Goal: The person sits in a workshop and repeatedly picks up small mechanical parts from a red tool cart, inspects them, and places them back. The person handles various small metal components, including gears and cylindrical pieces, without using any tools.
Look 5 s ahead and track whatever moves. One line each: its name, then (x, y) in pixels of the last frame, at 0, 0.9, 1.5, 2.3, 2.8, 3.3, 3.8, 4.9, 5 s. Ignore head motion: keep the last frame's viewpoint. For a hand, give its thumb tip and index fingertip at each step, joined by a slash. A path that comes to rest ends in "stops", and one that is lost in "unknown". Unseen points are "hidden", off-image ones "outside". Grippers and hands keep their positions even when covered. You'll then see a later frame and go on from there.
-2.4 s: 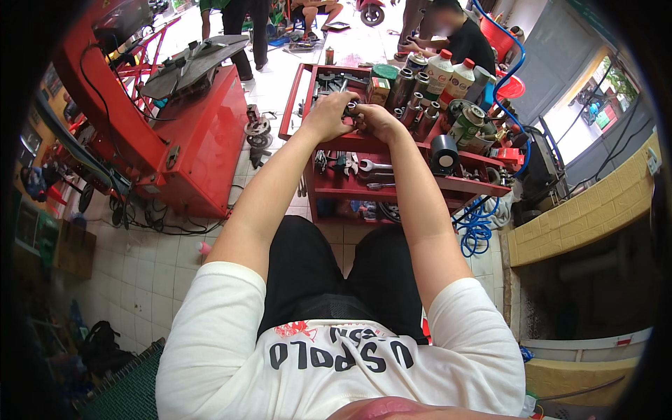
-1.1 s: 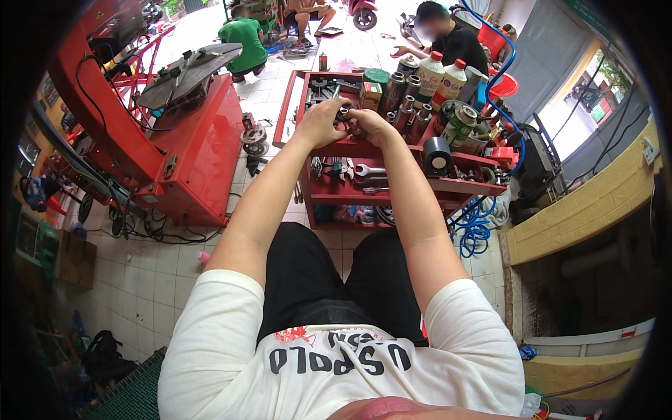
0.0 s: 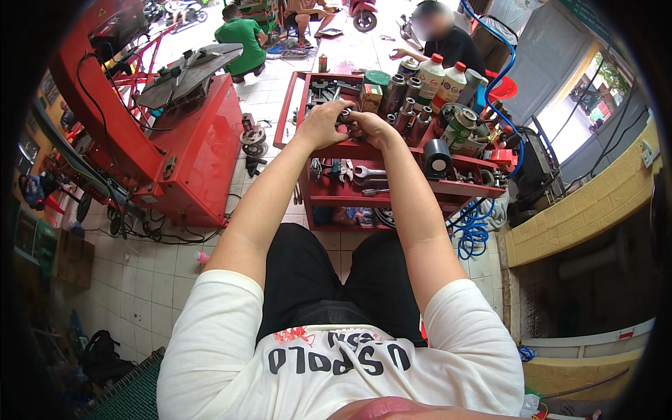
left hand: (346, 132)/(353, 104) (346, 132)/(352, 103) (347, 132)/(352, 104) (346, 131)/(353, 103) (344, 130)/(352, 103) (346, 132)/(353, 104) (345, 131)/(353, 104) (349, 130)/(340, 105) (349, 130)/(339, 107)

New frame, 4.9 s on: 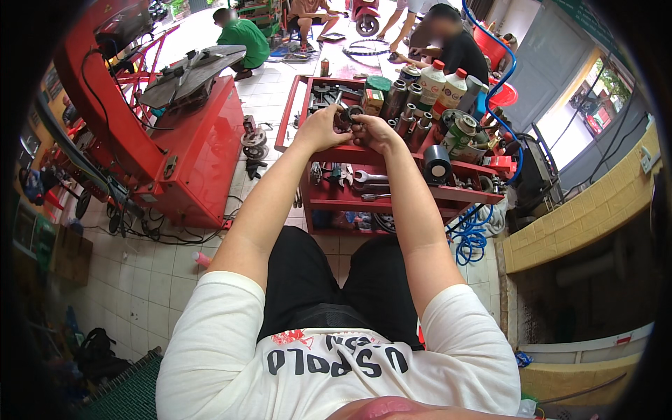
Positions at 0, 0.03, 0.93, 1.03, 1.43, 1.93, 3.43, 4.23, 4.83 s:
left hand: (350, 134)/(341, 110) (350, 134)/(341, 111) (346, 125)/(342, 122) (345, 126)/(341, 122) (348, 126)/(341, 123) (346, 126)/(339, 126) stops

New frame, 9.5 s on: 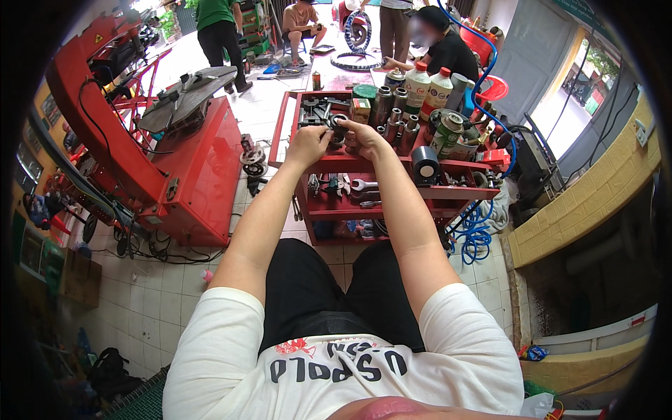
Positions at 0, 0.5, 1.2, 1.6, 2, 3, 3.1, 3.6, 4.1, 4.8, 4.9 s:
right hand: (338, 119)/(347, 128) (338, 119)/(347, 129) (337, 119)/(346, 129) (337, 120)/(345, 130) (335, 121)/(344, 131) (330, 129)/(337, 135) stops

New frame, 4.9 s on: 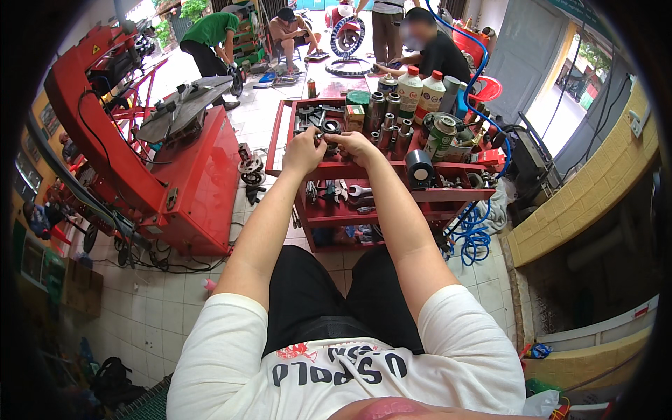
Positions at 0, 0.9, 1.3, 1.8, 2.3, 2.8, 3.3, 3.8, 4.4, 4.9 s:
dark cylindrical metal part with ring top: (331, 131) (326, 132) (319, 131) (313, 126) stops
small shiny metal sleeve: (319, 136) (312, 135) (309, 133) (303, 129) (303, 132) (307, 132) (308, 133) (308, 133) (306, 133) (300, 127)
left hand: (324, 141)/(317, 134) (319, 139)/(313, 130) (317, 136)/(307, 130) (312, 131)/(300, 129) (314, 133)/(303, 131) (316, 135)/(304, 131) (317, 136)/(305, 132) (317, 136)/(305, 132) (317, 136)/(305, 132) (306, 132)/(298, 123)
right hand: (326, 136)/(330, 143) (327, 139)/(328, 143) (346, 129)/(348, 126) (355, 128)/(366, 95) (354, 146)/(362, 143) (352, 144)/(359, 142) (344, 159)/(353, 152) (343, 160)/(353, 153) (342, 148)/(349, 145) (351, 133)/(355, 135)

